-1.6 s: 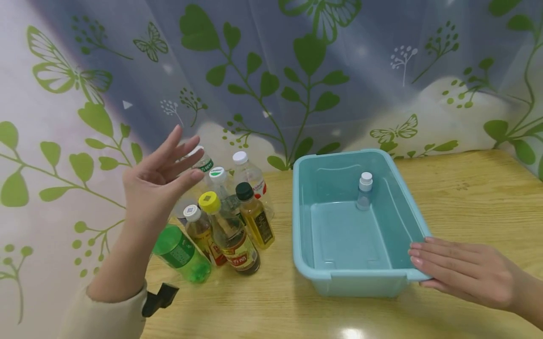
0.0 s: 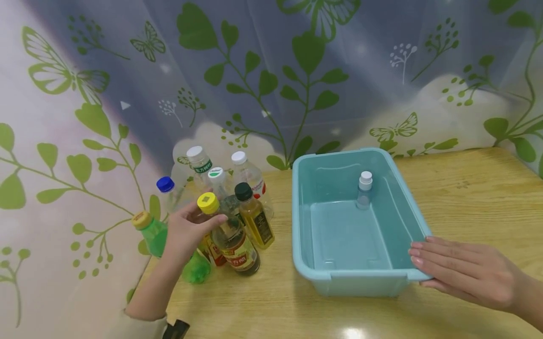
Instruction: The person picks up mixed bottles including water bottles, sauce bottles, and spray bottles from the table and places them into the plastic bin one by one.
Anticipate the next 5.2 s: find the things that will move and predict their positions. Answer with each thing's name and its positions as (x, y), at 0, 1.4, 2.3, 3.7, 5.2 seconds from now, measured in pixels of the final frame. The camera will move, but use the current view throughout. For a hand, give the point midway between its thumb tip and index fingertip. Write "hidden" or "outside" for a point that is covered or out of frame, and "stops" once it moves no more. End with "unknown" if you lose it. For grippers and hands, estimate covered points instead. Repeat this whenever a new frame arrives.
yellow-capped vinegar bottle: (232, 240) (234, 245) (227, 236) (279, 171) (337, 165)
left hand: (225, 203) (230, 214) (221, 200) (279, 121) (344, 137)

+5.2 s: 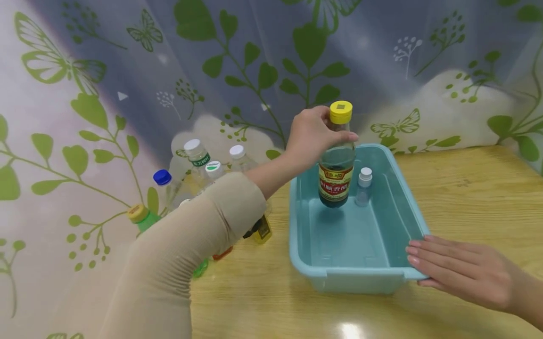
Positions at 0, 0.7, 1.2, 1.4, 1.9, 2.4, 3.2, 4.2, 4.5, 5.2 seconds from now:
yellow-capped vinegar bottle: (337, 162) (338, 171) (346, 175) stops
small olive oil bottle with dark cap: (261, 230) (261, 230) (261, 230) (261, 230) (261, 230) (261, 230) (261, 230) (261, 230) (261, 230) (253, 213)
left hand: (344, 133) (339, 143) (348, 146) (352, 145) (351, 144) (341, 136) (305, 118) (246, 151) (246, 165) (256, 183)

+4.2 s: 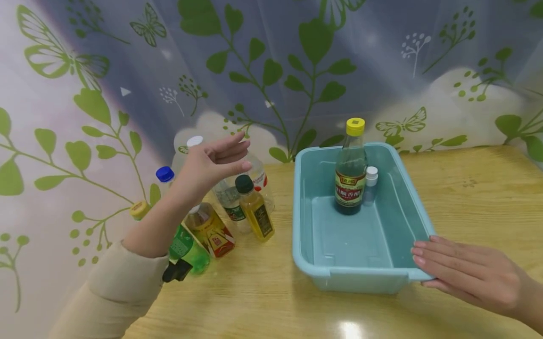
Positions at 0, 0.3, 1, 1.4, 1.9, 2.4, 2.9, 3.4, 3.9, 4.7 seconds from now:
small olive oil bottle with dark cap: (255, 211) (255, 211) (257, 212) (260, 212) (261, 213) (261, 198) (266, 179) (277, 149) (300, 145) (312, 153)
left hand: (249, 149) (249, 163) (259, 181) (258, 183) (261, 185) (259, 170) (263, 144) (277, 106) (299, 94) (315, 114)

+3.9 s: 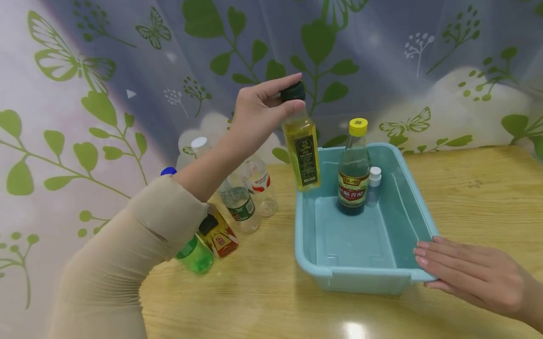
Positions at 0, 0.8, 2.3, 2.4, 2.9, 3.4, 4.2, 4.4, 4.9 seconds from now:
small olive oil bottle with dark cap: (302, 144) (314, 152) (327, 179) stops
left hand: (301, 94) (318, 114) (331, 150) (331, 150) (323, 135) (307, 126) (262, 121) (259, 130) (258, 149)

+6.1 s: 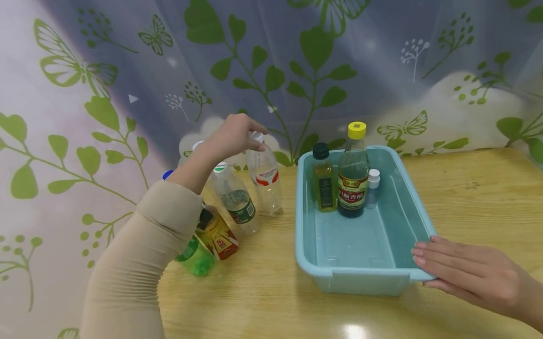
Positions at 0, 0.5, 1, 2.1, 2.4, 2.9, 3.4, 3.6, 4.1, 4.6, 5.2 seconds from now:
clear water bottle with red and white label: (265, 173) (269, 151) (272, 125) (322, 169) (325, 175) (327, 188) (324, 194) stops
left hand: (269, 142) (266, 119) (262, 83) (325, 132) (328, 142) (328, 155) (327, 162) (325, 162) (323, 158) (298, 143) (255, 143)

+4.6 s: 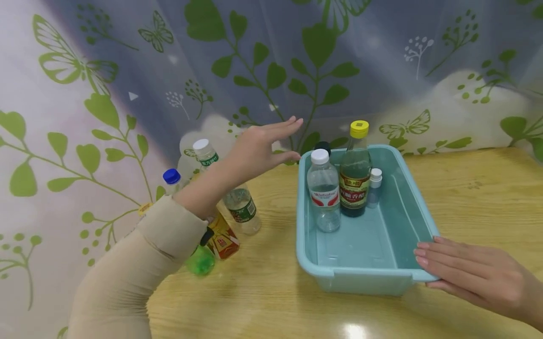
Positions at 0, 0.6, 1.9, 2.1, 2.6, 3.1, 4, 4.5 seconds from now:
clear water bottle with green label: (239, 202) (239, 202) (245, 192) (247, 179) (247, 170) (253, 154) (304, 155) (319, 182)
left hand: (300, 142) (257, 142) (238, 156) (237, 145) (241, 128) (244, 106) (292, 103) (322, 139)

